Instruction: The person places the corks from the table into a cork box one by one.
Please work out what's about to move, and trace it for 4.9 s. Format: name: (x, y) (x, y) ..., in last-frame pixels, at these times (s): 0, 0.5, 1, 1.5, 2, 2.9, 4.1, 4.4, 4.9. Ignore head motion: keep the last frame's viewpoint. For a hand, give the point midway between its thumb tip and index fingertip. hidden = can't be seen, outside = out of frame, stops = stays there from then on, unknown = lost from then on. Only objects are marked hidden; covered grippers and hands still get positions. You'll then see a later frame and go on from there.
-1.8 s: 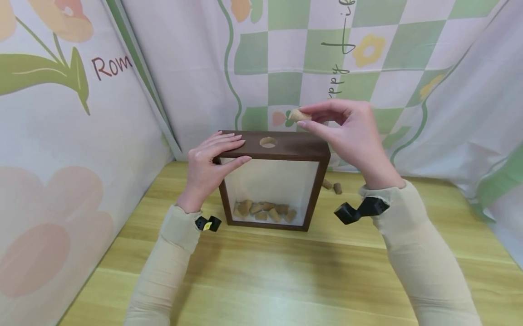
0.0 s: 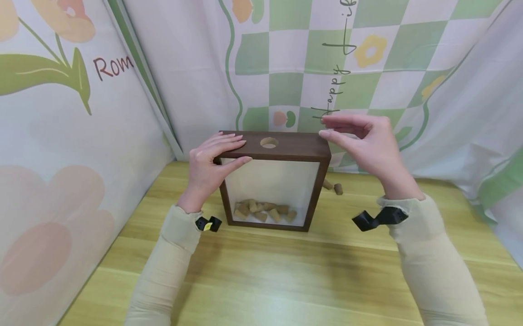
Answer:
brown cork: (338, 189) (338, 189) (338, 189) (338, 188) (339, 188) (339, 145) (292, 114) (280, 121) (268, 173)
right hand: (334, 127) (358, 139) (354, 167) (349, 187) (350, 187) (352, 145) (308, 114) (292, 124) (287, 127)

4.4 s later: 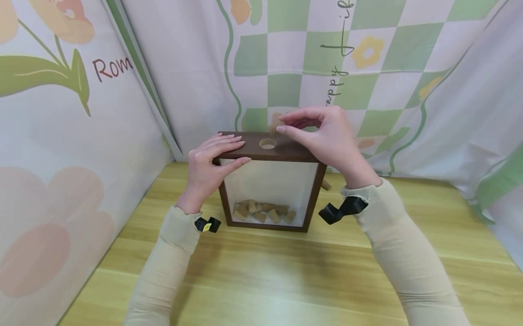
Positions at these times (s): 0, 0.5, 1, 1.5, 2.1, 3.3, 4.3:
brown cork: (278, 122) (267, 174) hidden hidden hidden hidden hidden
brown cork: (326, 185) (326, 185) (326, 185) (326, 185) (326, 185) (328, 185) (333, 115)
right hand: (291, 125) (285, 127) (315, 121) (351, 135) (341, 173) (340, 181) (349, 115)

